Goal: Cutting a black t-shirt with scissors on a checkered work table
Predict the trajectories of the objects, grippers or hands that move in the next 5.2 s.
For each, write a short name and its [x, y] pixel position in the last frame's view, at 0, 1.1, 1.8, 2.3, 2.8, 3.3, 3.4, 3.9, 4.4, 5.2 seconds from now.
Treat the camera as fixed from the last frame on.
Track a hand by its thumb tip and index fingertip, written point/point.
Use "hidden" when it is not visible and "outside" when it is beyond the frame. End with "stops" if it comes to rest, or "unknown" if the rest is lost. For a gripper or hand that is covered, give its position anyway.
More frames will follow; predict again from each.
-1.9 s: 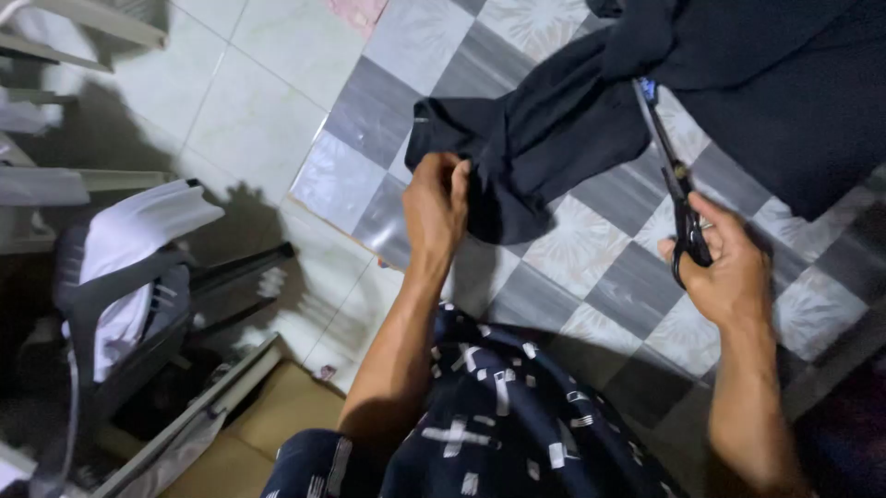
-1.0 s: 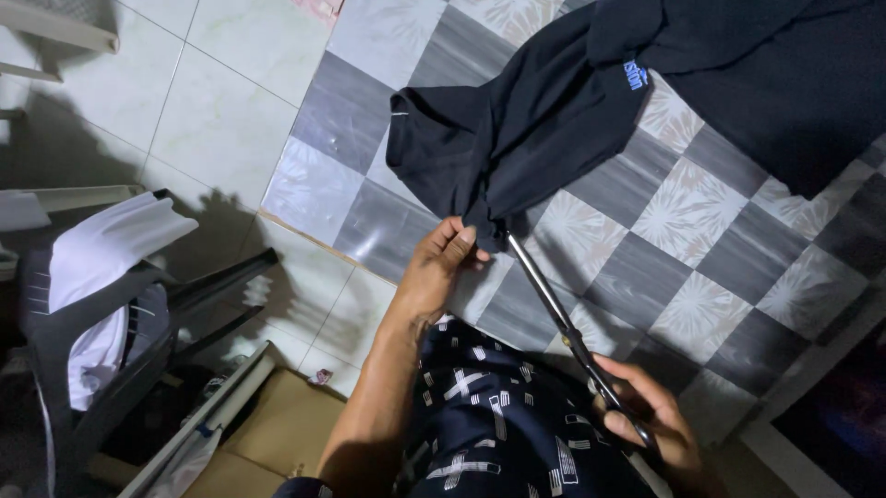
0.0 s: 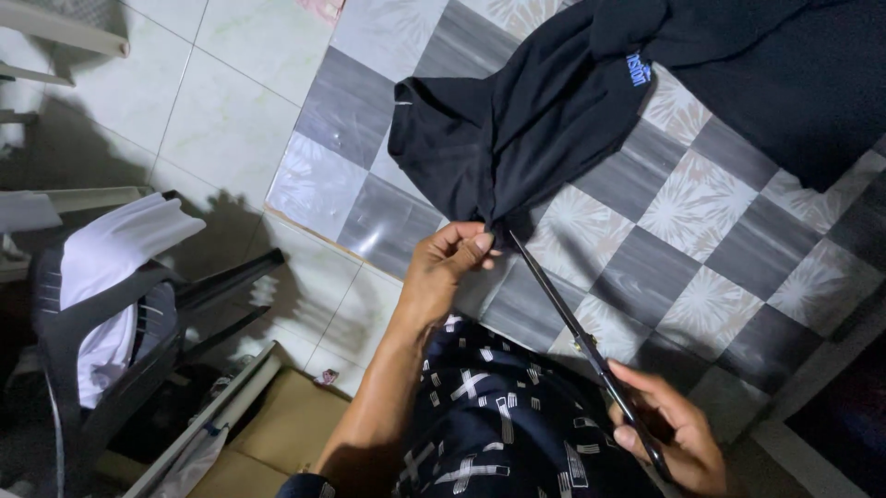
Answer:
black tailor's scissors: [584, 342] [573, 334] [577, 336] [579, 331] [580, 330] [576, 324] [577, 322] [580, 327] [574, 332] [573, 340]
black t-shirt with blue logo: [648, 61] [636, 68] [633, 74] [625, 78] [626, 77] [626, 76] [625, 77] [624, 81] [623, 81] [634, 84]
left hand: [488, 241]/[492, 236] [478, 205]/[478, 215] [488, 224]/[492, 232] [486, 228]/[494, 232] [481, 226]/[487, 224] [477, 225]/[483, 230] [475, 225]/[482, 229] [480, 228]/[486, 236] [484, 232]/[489, 235] [482, 218]/[488, 230]
right hand: [620, 432]/[614, 366] [599, 415]/[598, 354] [601, 418]/[601, 360] [601, 420]/[607, 358] [606, 416]/[608, 355] [605, 409]/[606, 348] [606, 409]/[606, 348] [609, 412]/[607, 356] [602, 422]/[602, 358] [596, 423]/[597, 368]

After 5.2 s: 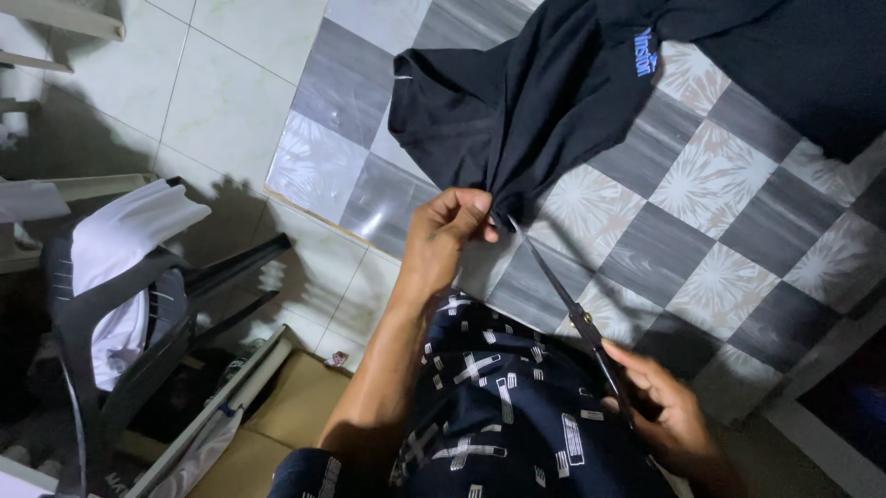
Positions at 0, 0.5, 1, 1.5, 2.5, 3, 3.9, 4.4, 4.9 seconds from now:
left hand: [486, 197]/[492, 208] [480, 205]/[491, 211] [484, 208]/[494, 219] [485, 208]/[495, 224] [499, 219]/[504, 225] [493, 220]/[497, 228] [488, 225]/[492, 232] [485, 226]/[491, 237] [476, 217]/[484, 221]
right hand: [605, 404]/[606, 348] [608, 410]/[609, 354] [602, 402]/[608, 347] [596, 395]/[602, 342] [588, 405]/[590, 351] [596, 414]/[598, 359] [592, 413]/[592, 359] [587, 413]/[590, 355] [585, 397]/[593, 344]

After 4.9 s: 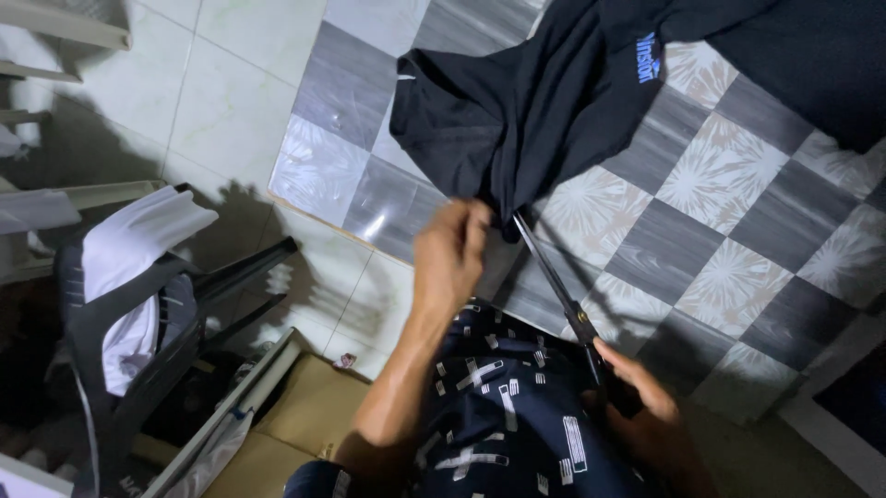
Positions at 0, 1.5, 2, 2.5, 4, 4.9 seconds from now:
black t-shirt with blue logo: [647, 47] [655, 53] [650, 56] [650, 54] [654, 64] [655, 63]
left hand: [478, 217]/[487, 221] [505, 213]/[501, 211] [496, 217]/[499, 220] [499, 227]/[503, 225] [527, 237]/[528, 239] [511, 224]/[515, 229]
right hand: [593, 397]/[601, 343] [625, 407]/[625, 348] [629, 409]/[616, 351] [624, 407]/[610, 349] [610, 419]/[600, 365] [603, 417]/[601, 365]

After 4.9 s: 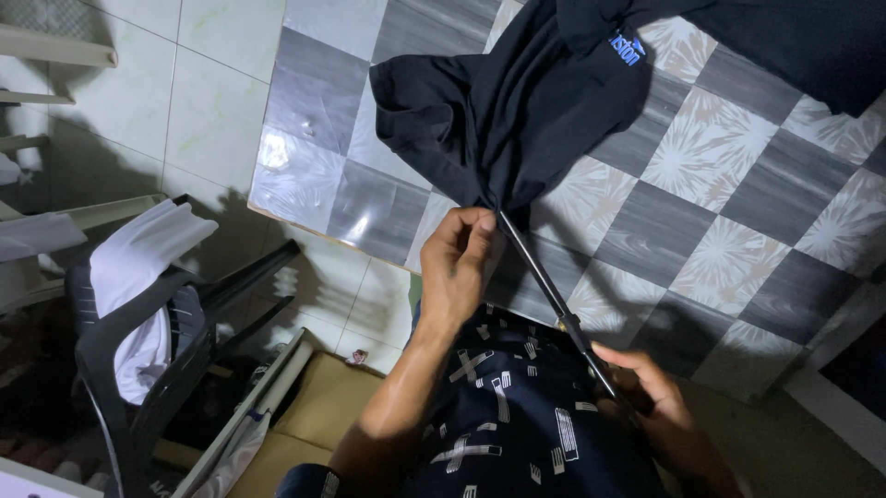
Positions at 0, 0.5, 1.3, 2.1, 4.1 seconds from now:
black t-shirt with blue logo: [622, 41] [611, 43] [611, 45] [612, 46] outside
left hand: [488, 219]/[494, 224] [483, 227]/[487, 229] [491, 236]/[495, 238] [492, 240]/[496, 243] [483, 57]/[481, 73]

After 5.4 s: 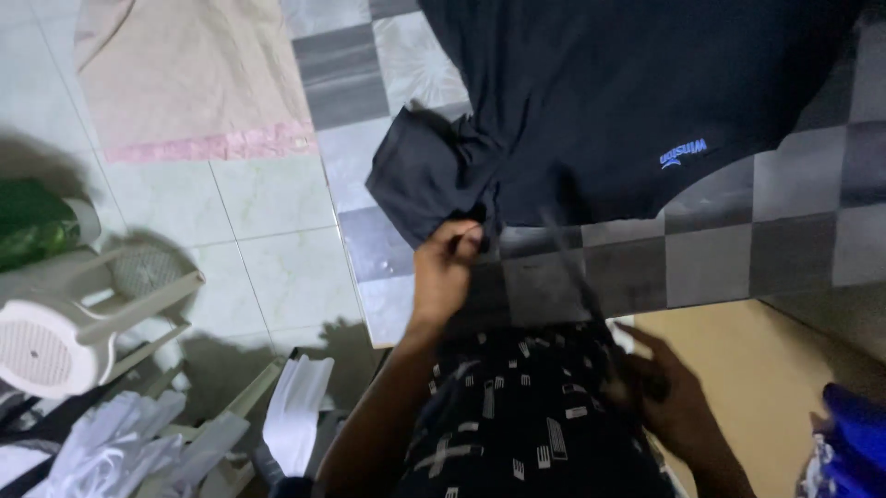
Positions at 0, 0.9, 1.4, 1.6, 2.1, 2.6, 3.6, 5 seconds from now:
black tailor's scissors: [595, 311] [562, 332] [560, 344] [567, 348] [575, 352] [578, 355] [576, 338] [571, 340]
black t-shirt with blue logo: [609, 100] [606, 129] [606, 130] [609, 133] [606, 138] [603, 136] [603, 139] [598, 131]
left hand: [475, 230]/[478, 226] [487, 248]/[490, 245] [503, 251]/[506, 253] [522, 252]/[525, 253] [537, 249]/[543, 248] [533, 258]/[537, 257] [518, 234]/[526, 232] [504, 242]/[509, 249]
right hand: [612, 381]/[620, 328] [593, 417]/[584, 362] [583, 435]/[584, 372] [585, 449]/[594, 382] [583, 441]/[596, 379] [581, 441]/[596, 383] [596, 431]/[604, 369] [613, 448]/[602, 373]

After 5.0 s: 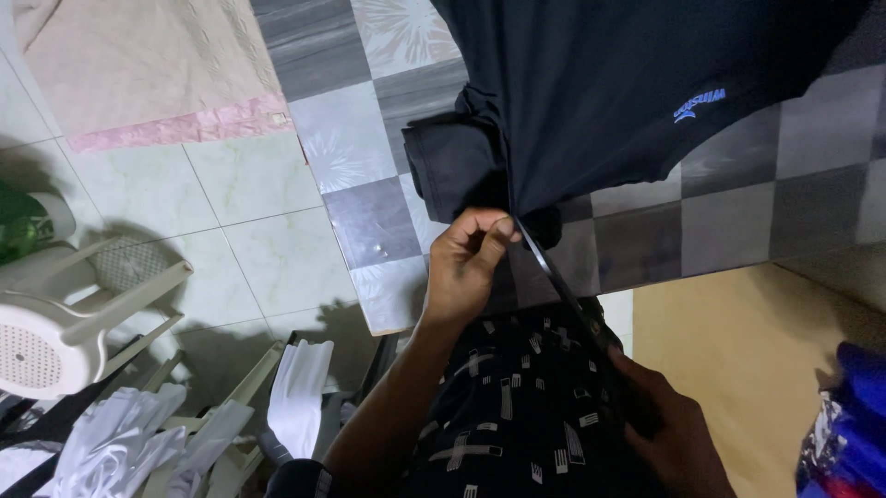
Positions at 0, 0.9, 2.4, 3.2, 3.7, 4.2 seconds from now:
right hand: [630, 428]/[616, 352] [615, 424]/[612, 350] [600, 428]/[611, 363] [584, 423]/[602, 357] [603, 432]/[598, 364] [602, 436]/[597, 370]

